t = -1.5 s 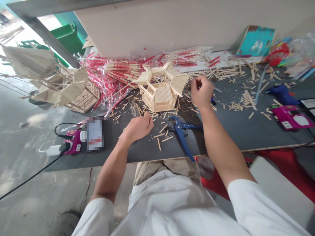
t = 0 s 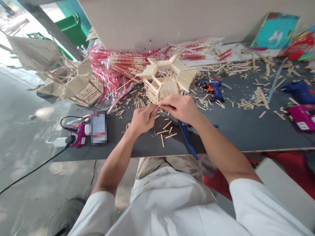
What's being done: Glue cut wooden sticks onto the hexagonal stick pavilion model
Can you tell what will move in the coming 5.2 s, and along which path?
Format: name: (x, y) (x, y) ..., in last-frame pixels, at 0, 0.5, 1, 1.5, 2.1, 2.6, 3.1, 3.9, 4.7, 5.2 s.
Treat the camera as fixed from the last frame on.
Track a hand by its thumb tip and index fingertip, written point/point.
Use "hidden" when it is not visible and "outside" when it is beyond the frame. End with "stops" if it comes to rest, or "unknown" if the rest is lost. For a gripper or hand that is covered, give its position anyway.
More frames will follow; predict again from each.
long wooden stick: hidden (149, 122) (149, 122) (149, 122) (149, 122) (163, 109) (162, 108) (162, 103) (159, 98) (160, 92)
left hand: (156, 110)/(158, 109) (147, 102)/(148, 103) (164, 111)/(159, 106) (138, 95)/(134, 99) (130, 94)/(130, 99) (168, 105)/(166, 109) (168, 100)/(165, 104) (169, 98)/(166, 103) (162, 100)/(165, 109) (163, 99)/(165, 109)
right hand: (162, 108)/(159, 105) (170, 98)/(165, 97) (163, 105)/(162, 104) (169, 101)/(164, 95) (178, 93)/(172, 88) (173, 95)/(167, 91) (175, 87)/(169, 86) (161, 90)/(157, 90) (160, 92)/(157, 92) (164, 83)/(158, 85)

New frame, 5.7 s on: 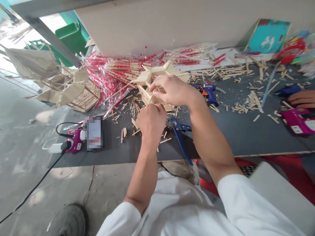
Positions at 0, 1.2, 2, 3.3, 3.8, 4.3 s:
long wooden stick: (151, 99) (148, 110) (161, 117) (162, 122) (163, 125) (164, 121)
left hand: (158, 105)/(160, 113) (150, 113)/(152, 123) (160, 119)/(161, 123) (161, 123)/(161, 130) (164, 129)/(158, 135) (164, 121)/(163, 130)
right hand: (155, 96)/(150, 94) (176, 76)/(169, 85) (162, 116)/(164, 116) (163, 119)/(166, 121) (164, 124)/(168, 125) (167, 119)/(170, 120)

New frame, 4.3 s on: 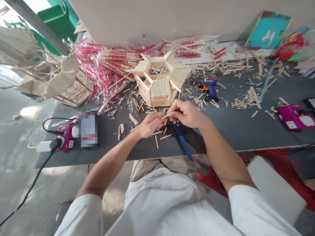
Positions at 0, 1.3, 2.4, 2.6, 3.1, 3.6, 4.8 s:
blue-handled cutter: (180, 135) (181, 129) (179, 123) (177, 122) (175, 123) stops
left hand: (165, 117)/(164, 125) (161, 115)/(163, 118) (160, 115)/(161, 116) (162, 116)/(160, 119) stops
right hand: (168, 114)/(172, 115) (185, 138)/(193, 123) (179, 131)/(176, 127) (177, 132)/(174, 127) (175, 133)/(172, 126) (175, 133)/(173, 128) (175, 133)/(173, 125)

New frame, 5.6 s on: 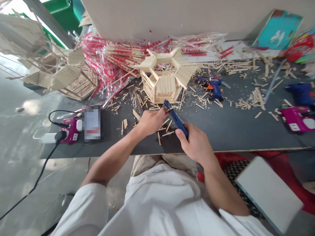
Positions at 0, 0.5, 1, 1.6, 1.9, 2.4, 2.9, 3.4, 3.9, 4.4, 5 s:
blue-handled cutter: (177, 121) (177, 119) (177, 118) (180, 119) (183, 123) (183, 125) stops
long wooden stick: (167, 111) (167, 110) (166, 109) (166, 108) (166, 110) (162, 107) hidden hidden hidden hidden hidden
short cut wooden stick: hidden hidden hidden hidden hidden hidden hidden hidden (168, 106) (166, 107) (162, 104)
left hand: (166, 114)/(165, 114) (166, 113)/(163, 115) (165, 113)/(163, 115) (164, 111)/(162, 114) (164, 111)/(162, 113) (160, 112)/(162, 108) (160, 115)/(161, 113) (163, 112)/(163, 114) (168, 114)/(168, 107) (166, 113)/(166, 107) (163, 109)/(162, 103)
right hand: (176, 129)/(180, 132) (178, 126)/(182, 133) (177, 126)/(182, 131) (181, 127)/(188, 130) (181, 130)/(193, 117) (200, 88)/(198, 84) (200, 85)/(198, 86) (198, 89)/(201, 86) (165, 108)/(170, 111) (189, 93)/(192, 95) (213, 93)/(217, 86)

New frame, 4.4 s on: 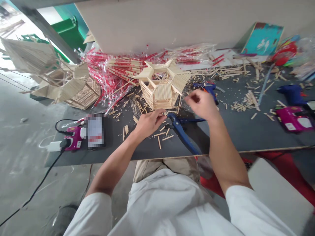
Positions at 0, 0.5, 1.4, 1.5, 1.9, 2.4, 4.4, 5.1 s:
blue glue gun with orange trigger: (210, 90) (208, 89) (214, 82) (214, 81) (213, 81) (216, 77) (214, 84) (207, 87)
short cut wooden stick: (164, 112) (160, 109) (153, 100) (153, 98) (152, 100) (154, 98) (150, 102) (151, 101)
left hand: (164, 118)/(164, 112) (161, 114)/(160, 109) (154, 108)/(151, 102) (153, 107)/(151, 102) (155, 109)/(153, 103) (158, 110)/(156, 105) (150, 105)/(149, 102) (153, 107)/(149, 103)
right hand: (185, 99)/(188, 100) (208, 98)/(212, 90) unknown

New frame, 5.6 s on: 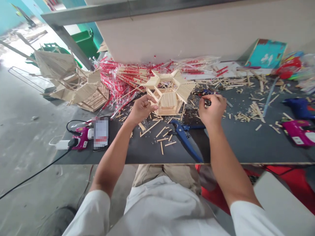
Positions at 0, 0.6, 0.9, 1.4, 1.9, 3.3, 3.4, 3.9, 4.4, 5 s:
blue glue gun with orange trigger: (210, 96) (210, 96) (210, 96) (210, 96) (210, 96) (222, 71) (212, 70) (188, 86) (188, 87) (186, 88)
left hand: (159, 107)/(154, 103) (161, 108)/(157, 104) (161, 106)/(159, 106) (153, 102)/(149, 104) (101, 88)/(103, 94) (158, 112)/(156, 113) (159, 112)/(156, 113) stops
right hand: (202, 100)/(202, 99) (199, 101)/(199, 100) (199, 102)/(198, 101) (200, 102)/(199, 102) (202, 102)/(201, 101) (204, 87)/(216, 77) (195, 83)/(209, 75) (183, 95)/(188, 89) stops

